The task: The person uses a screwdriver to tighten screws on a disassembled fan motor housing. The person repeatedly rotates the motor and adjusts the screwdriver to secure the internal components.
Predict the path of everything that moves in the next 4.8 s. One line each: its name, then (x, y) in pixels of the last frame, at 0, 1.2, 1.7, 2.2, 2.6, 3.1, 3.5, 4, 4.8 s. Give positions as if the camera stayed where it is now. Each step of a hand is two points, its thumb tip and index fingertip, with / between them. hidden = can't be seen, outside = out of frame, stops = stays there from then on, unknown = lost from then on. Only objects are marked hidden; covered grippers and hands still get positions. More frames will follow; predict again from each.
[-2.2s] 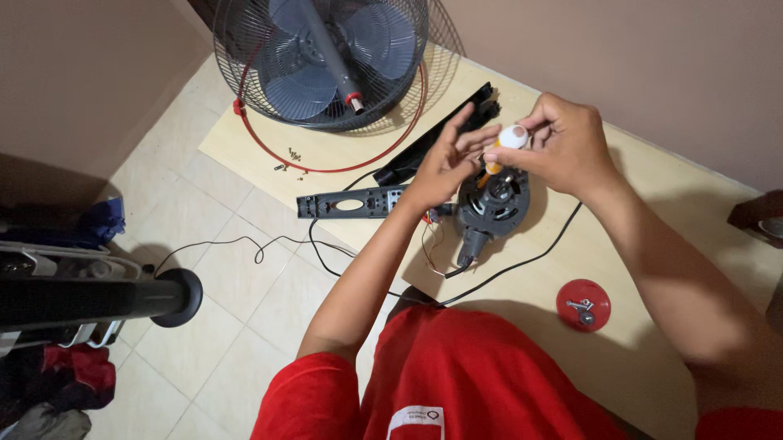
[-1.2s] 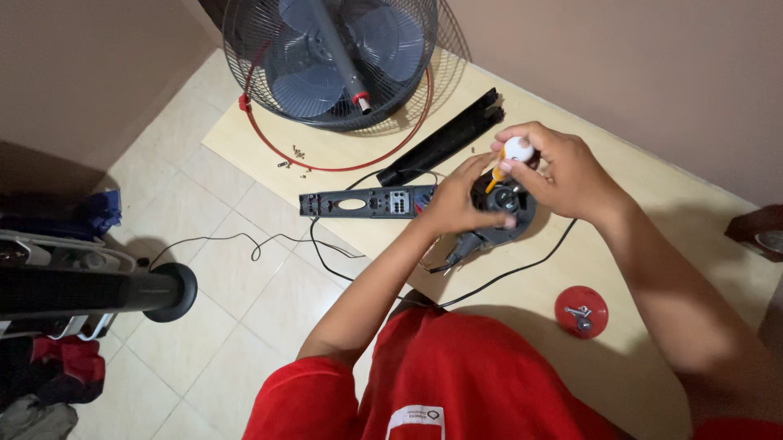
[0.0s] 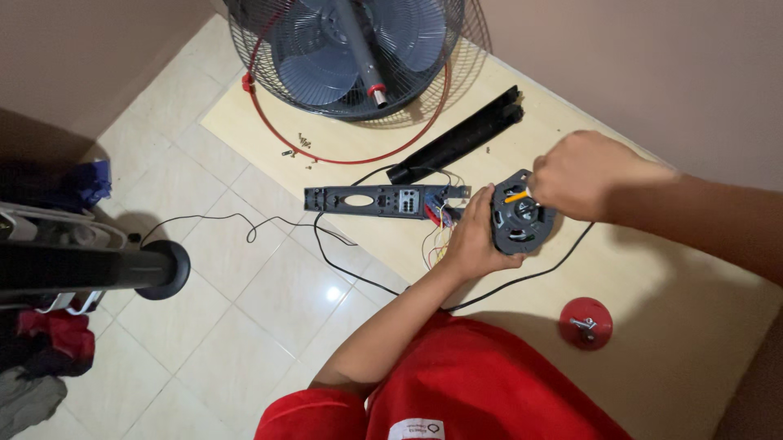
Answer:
yellow and white screwdriver: (536, 191) (587, 207) (592, 236) (576, 230) (575, 212) (566, 214) (570, 210) (561, 203) (578, 196)
dark grey fan motor housing: (521, 214) (518, 215) (515, 214) (514, 216) (515, 216) (515, 217) (515, 215) (521, 227) (520, 231)
left hand: (520, 259)/(487, 185) (518, 260)/(480, 189) (513, 260)/(476, 188) (513, 262)/(476, 190) (513, 262)/(475, 190) (514, 262)/(475, 189) (516, 263)/(474, 186) (569, 227)/(574, 187) (575, 222)/(580, 190)
right hand: (558, 193)/(562, 189) (616, 223)/(626, 201) (615, 256)/(614, 237) (613, 240)/(587, 225) (580, 220)/(589, 190) (568, 204)/(602, 196) (575, 206)/(616, 196) (564, 179)/(611, 209) (572, 174)/(606, 176)

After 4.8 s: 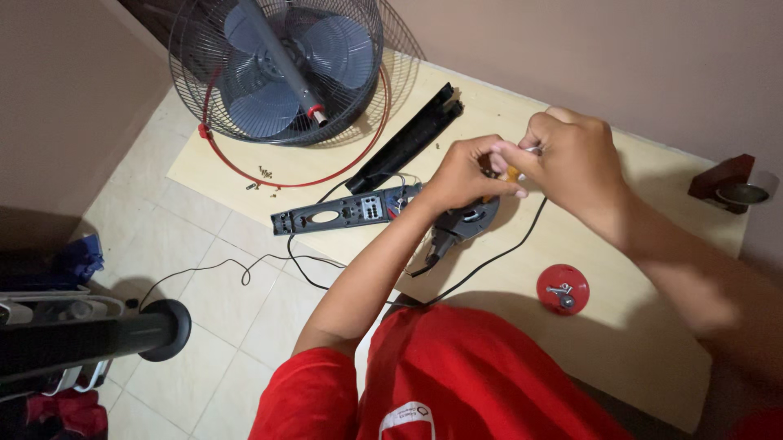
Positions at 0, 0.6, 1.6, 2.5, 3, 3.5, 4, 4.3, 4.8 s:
yellow and white screwdriver: (515, 169) (504, 159) (498, 177) (505, 184) (533, 166) (545, 169) (511, 199) (507, 195) (499, 165)
dark grey fan motor housing: (470, 210) (467, 209) (472, 194) stops
left hand: (520, 193)/(519, 164) (503, 190)/(512, 138) (483, 234)/(470, 148) (474, 240)/(431, 156) (475, 240)/(450, 165) (477, 242)/(454, 170) (473, 244)/(448, 170) stops
right hand: (501, 149)/(531, 146) (507, 152)/(510, 125) (508, 183)/(497, 147) (507, 182)/(521, 154) (547, 168)/(558, 141) (568, 175)/(574, 151) (541, 240)/(526, 218) (534, 239)/(519, 212) (514, 173)/(502, 148)

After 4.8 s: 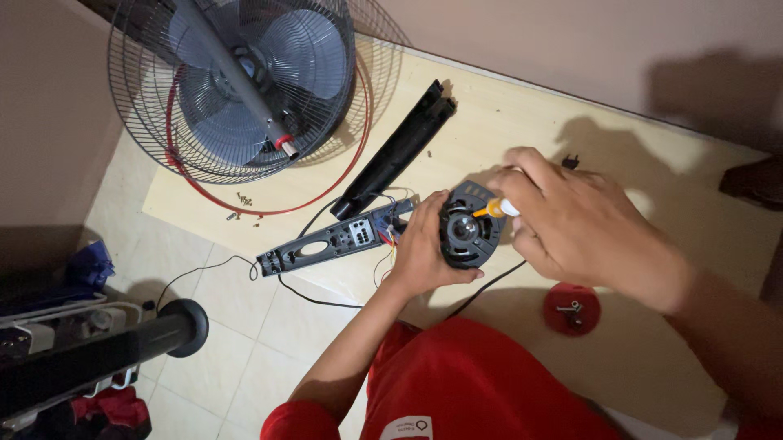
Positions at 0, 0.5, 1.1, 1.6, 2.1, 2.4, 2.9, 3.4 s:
yellow and white screwdriver: (499, 208) (487, 193) (490, 187) (491, 193) (485, 192) (488, 190) (484, 202) (487, 201)
dark grey fan motor housing: (471, 226) (465, 242) (462, 249) (461, 255) (467, 260) (467, 260) (464, 257) (467, 229)
left hand: (480, 276)/(444, 190) (499, 217)/(485, 184) (498, 211)/(492, 167) (489, 204)/(485, 158) (497, 205)/(490, 154) (494, 198)/(486, 154) (490, 222)/(475, 158) (476, 269)/(441, 176)
right hand: (517, 218)/(502, 186) (465, 190)/(514, 170) (487, 194)/(513, 164) (499, 195)/(480, 165) (486, 199)/(474, 169) (484, 200)/(476, 170) (491, 198)/(472, 166) (508, 189)/(507, 181)

